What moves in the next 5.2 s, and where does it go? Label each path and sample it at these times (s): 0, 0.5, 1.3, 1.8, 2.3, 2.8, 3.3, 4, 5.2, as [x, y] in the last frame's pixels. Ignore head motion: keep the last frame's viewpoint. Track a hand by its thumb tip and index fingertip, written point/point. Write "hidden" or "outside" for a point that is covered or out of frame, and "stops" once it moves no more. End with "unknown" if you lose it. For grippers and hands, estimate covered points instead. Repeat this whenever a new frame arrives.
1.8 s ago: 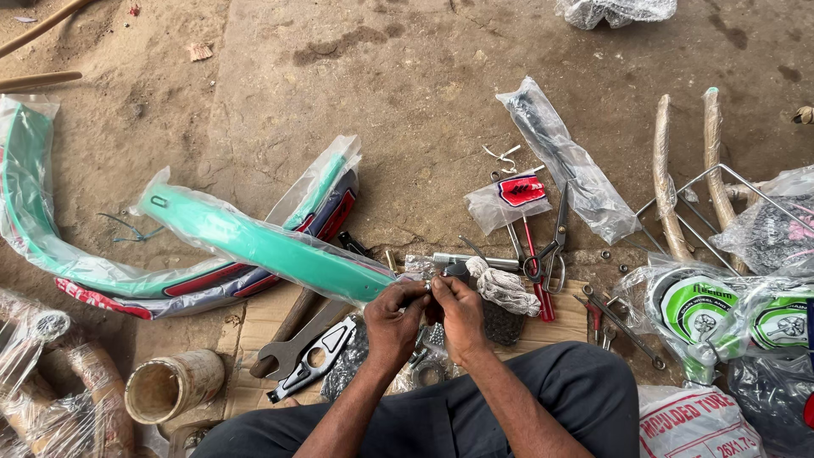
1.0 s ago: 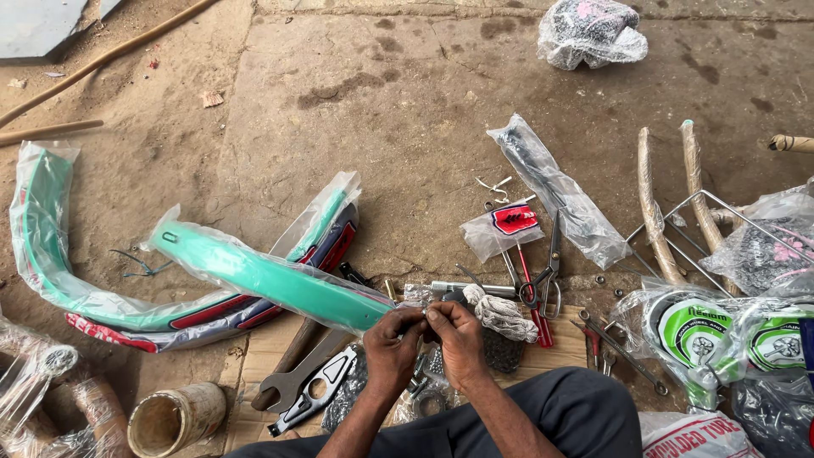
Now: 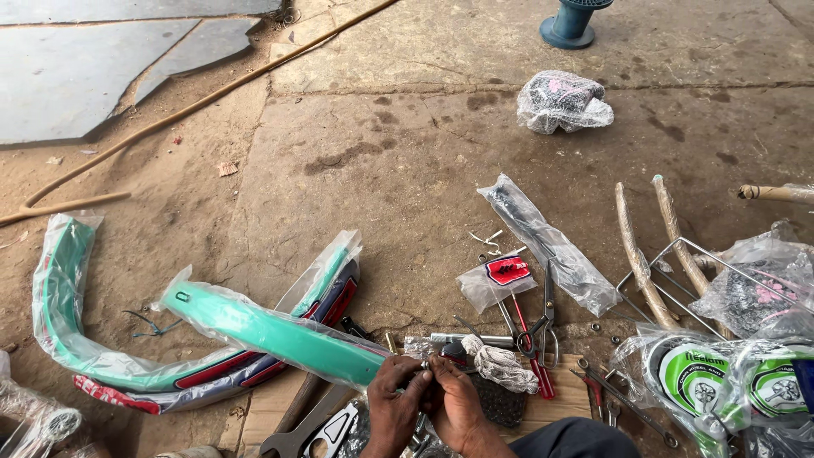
right hand: [439, 360]/[428, 363] [423, 360]/[419, 371] [435, 362]/[425, 369] [432, 362]/[426, 361] [426, 369]/[420, 356] stops

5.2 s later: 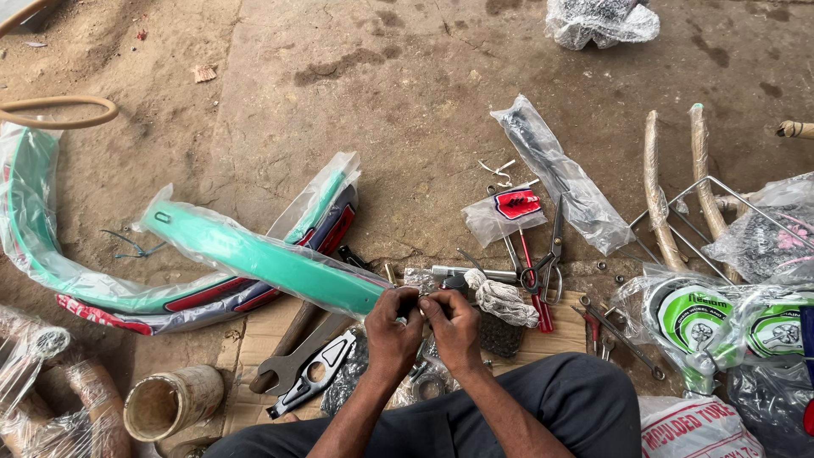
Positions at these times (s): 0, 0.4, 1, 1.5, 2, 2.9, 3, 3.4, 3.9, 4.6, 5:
left hand: [417, 301]/[417, 295] [421, 306]/[419, 292] [429, 308]/[429, 303] [432, 313]/[428, 312] [428, 312]/[425, 313] [425, 309]/[423, 308] [429, 310]/[427, 310] [420, 306]/[421, 299] stops

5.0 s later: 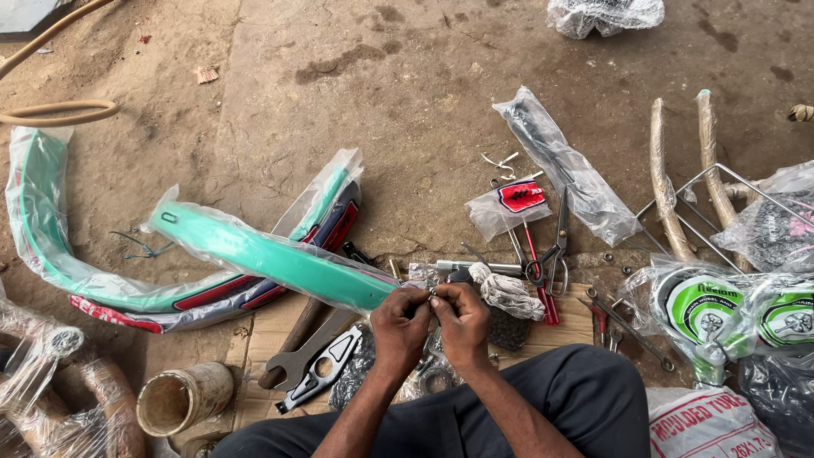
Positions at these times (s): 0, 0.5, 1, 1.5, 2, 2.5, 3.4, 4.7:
small metal bolt and clip fastener: [431, 293] [432, 293] [420, 268] [416, 256] [415, 267] [413, 267] [412, 266] hidden
left hand: [425, 300]/[426, 296] [426, 301]/[427, 297] [415, 281]/[416, 279] [413, 270]/[415, 258] [406, 276]/[413, 264] [408, 272]/[407, 259] [399, 256]/[408, 270] [341, 287]/[351, 274]
right hand: [436, 299]/[436, 291] [436, 301]/[438, 292] [425, 277]/[427, 260] [422, 268]/[422, 256] [418, 273]/[418, 255] [422, 274]/[418, 264] [420, 278]/[416, 268] [387, 297]/[386, 291]

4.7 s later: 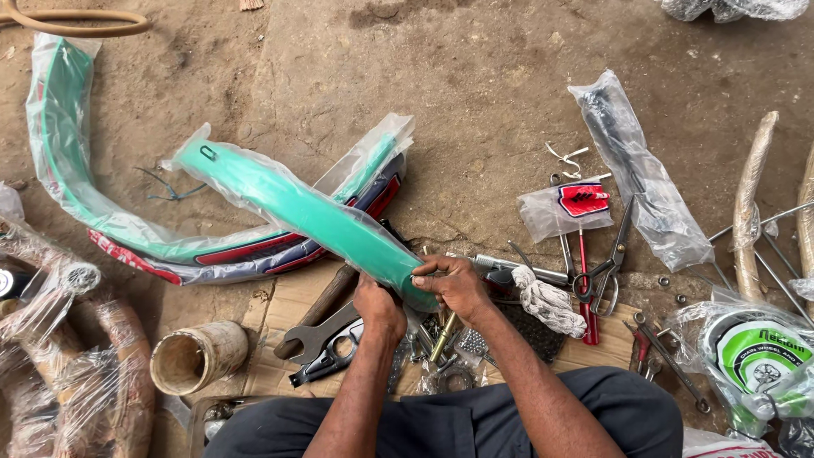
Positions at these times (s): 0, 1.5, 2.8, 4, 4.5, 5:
short teal mudguard in plastic wrap: [312, 214] [356, 181] [356, 181] [347, 189] [344, 190] [338, 203]
left hand: [369, 264]/[380, 251] [421, 273]/[424, 265] [435, 280]/[433, 270] [431, 280]/[425, 271] stops
right hand: [416, 283]/[415, 276] [435, 270]/[433, 251] [440, 267]/[440, 248] [430, 268]/[437, 265] [435, 268]/[438, 264] [428, 268]/[438, 267]

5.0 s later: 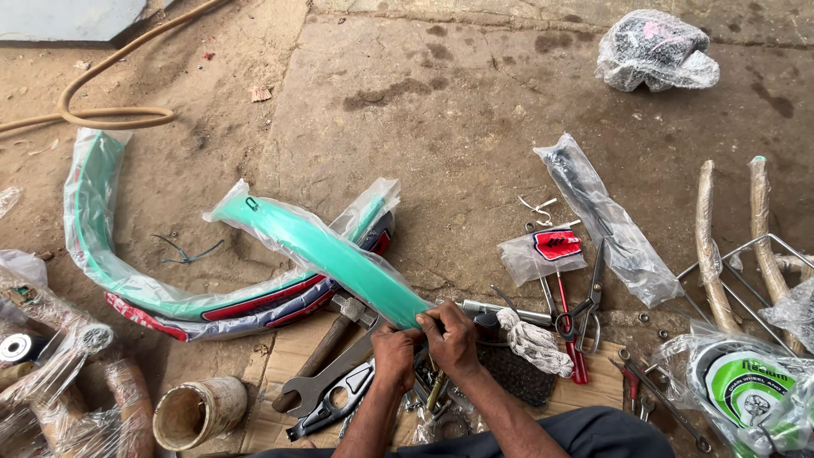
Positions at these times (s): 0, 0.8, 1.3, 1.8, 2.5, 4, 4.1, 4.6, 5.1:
short teal mudguard in plastic wrap: [333, 257] [336, 248] [334, 251] [332, 252] [330, 254] [334, 252] [337, 245] [369, 296] outside
left hand: [422, 330]/[418, 322] [422, 326]/[421, 318] [420, 330]/[417, 321] [420, 329]/[418, 323] [421, 330]/[416, 323] [424, 325]/[419, 318] [423, 322]/[418, 314] [487, 360]/[472, 334] outside
right hand: [419, 315]/[428, 313] [412, 311]/[426, 306] [422, 315]/[423, 308] [418, 309]/[428, 312] [413, 305]/[424, 307] [422, 299]/[433, 309] [435, 296]/[438, 305] [548, 364]/[518, 344] outside

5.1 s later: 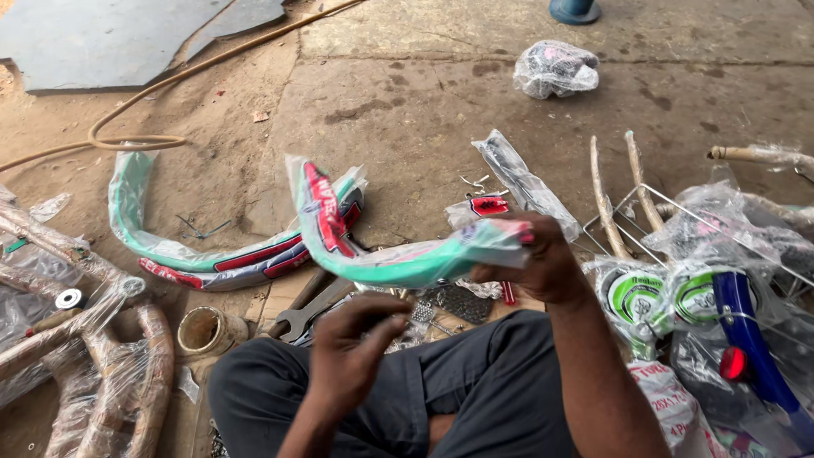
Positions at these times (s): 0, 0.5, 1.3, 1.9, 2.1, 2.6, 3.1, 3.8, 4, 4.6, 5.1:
short teal mudguard in plastic wrap: [375, 265] [429, 243] [427, 196] [484, 263] [477, 254] [504, 230] [513, 171] [521, 145] [506, 174] [402, 197] [386, 191]
thin metal mudguard stay: hidden outside outside outside outside outside outside outside outside [593, 260] [516, 243]
small metal bolt and clip fastener: hidden hidden hidden hidden hidden hidden hidden hidden [512, 211] [412, 229] [398, 220]
left hand: [403, 313]/[404, 295] [453, 288]/[438, 266] [461, 241]/[444, 224] [516, 316]/[499, 284] [524, 318]/[507, 288] [554, 303]/[538, 282] [518, 175]/[507, 173] [513, 155]/[520, 149] [499, 191]/[505, 188] [400, 208]/[411, 206] [369, 197]/[392, 191]
right hand: [470, 281]/[468, 241] [504, 236]/[494, 214] [567, 251]/[575, 244] [598, 259]/[604, 259] [609, 261]/[607, 258] outside [797, 315]/[798, 314] [786, 245]/[790, 241] outside [609, 243]/[590, 238] [548, 205]/[515, 206]

